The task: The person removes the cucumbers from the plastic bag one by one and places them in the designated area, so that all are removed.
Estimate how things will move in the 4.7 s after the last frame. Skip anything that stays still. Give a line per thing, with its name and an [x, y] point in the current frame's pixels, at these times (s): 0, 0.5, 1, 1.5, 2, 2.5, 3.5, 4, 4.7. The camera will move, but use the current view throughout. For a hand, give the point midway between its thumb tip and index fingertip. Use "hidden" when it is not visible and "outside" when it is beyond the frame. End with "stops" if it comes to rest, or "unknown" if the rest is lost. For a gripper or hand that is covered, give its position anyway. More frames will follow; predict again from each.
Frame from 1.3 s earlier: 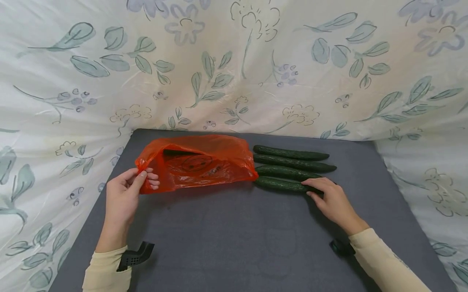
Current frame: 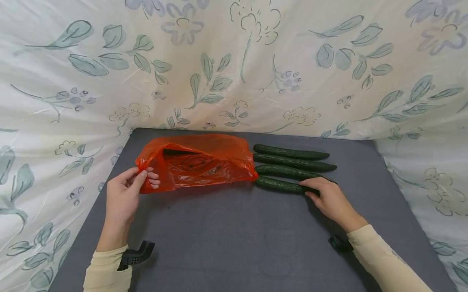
green cucumber: [291, 187] [290, 187] [306, 193] stops
right hand: [305, 189] [305, 189] [299, 179] [279, 174] [251, 176] [224, 182] [204, 170] [204, 168] [200, 159]

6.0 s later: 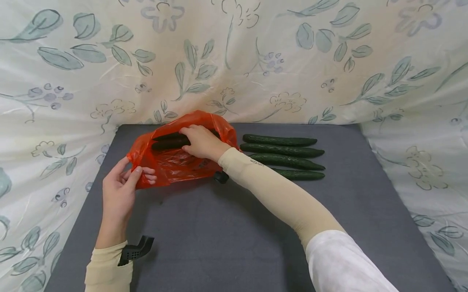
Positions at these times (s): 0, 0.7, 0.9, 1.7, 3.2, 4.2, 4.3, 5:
green cucumber: [177, 144] [177, 144] [177, 144] [184, 142] [178, 133] [186, 140] [188, 141] [192, 142]
right hand: [180, 140] [180, 138] [182, 137] [191, 141] [187, 137] [190, 138] [191, 138] [199, 142]

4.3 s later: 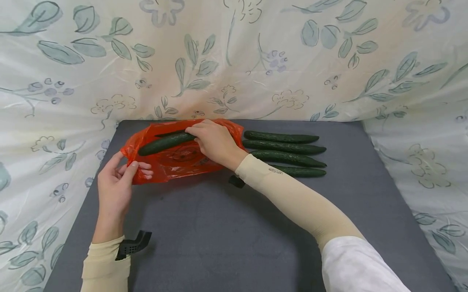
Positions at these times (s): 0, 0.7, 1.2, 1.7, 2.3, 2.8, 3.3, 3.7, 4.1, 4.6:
green cucumber: [184, 137] [188, 140] [184, 150] [178, 168] [180, 191] [238, 195] [278, 192] [292, 194] [300, 193] [298, 193]
left hand: [138, 154] [136, 155] [136, 154] [136, 156] [136, 158] [132, 158] stops
right hand: [191, 135] [200, 138] [196, 147] [193, 163] [199, 180] [245, 185] [279, 187] [293, 188] [300, 188] [296, 188]

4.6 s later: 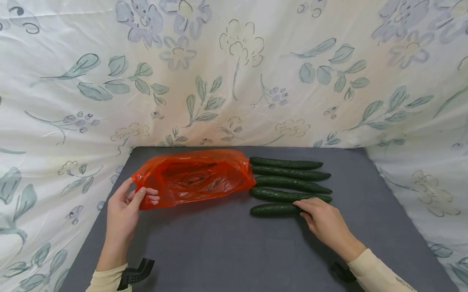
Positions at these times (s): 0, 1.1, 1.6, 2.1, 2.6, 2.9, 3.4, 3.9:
right hand: [300, 210] [294, 211] [272, 206] [235, 203] [207, 197] [198, 188] [199, 175] [197, 159]

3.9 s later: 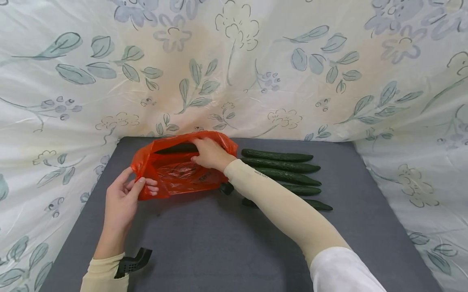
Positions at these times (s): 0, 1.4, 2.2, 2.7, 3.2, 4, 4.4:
long curved green cucumber: [186, 148] [197, 148] [195, 142] [192, 139] [194, 138] [202, 146] [197, 150]
right hand: [190, 150] [205, 148] [204, 145] [202, 146] [197, 140] [210, 147] [206, 151]

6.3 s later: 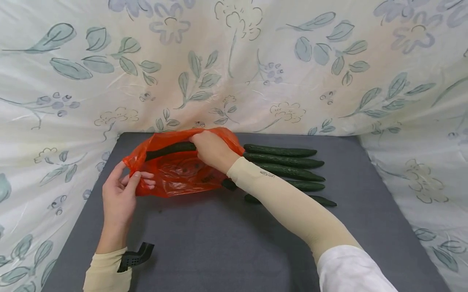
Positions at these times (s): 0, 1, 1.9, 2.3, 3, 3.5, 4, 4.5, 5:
red plastic bag: [184, 163] [183, 172] [188, 171] [189, 180] [183, 169] [183, 168] [187, 170] [182, 163] [182, 163]
long curved green cucumber: [187, 146] [190, 162] [186, 163] [166, 165] [173, 176] [164, 174] [161, 171] [165, 180] [204, 181]
left hand: [140, 164] [117, 161] [119, 161] [136, 161] [124, 161] [122, 161] [128, 161] [126, 159] [131, 161]
right hand: [196, 149] [200, 162] [203, 162] [191, 164] [199, 171] [201, 169] [206, 165] [209, 168] [239, 175]

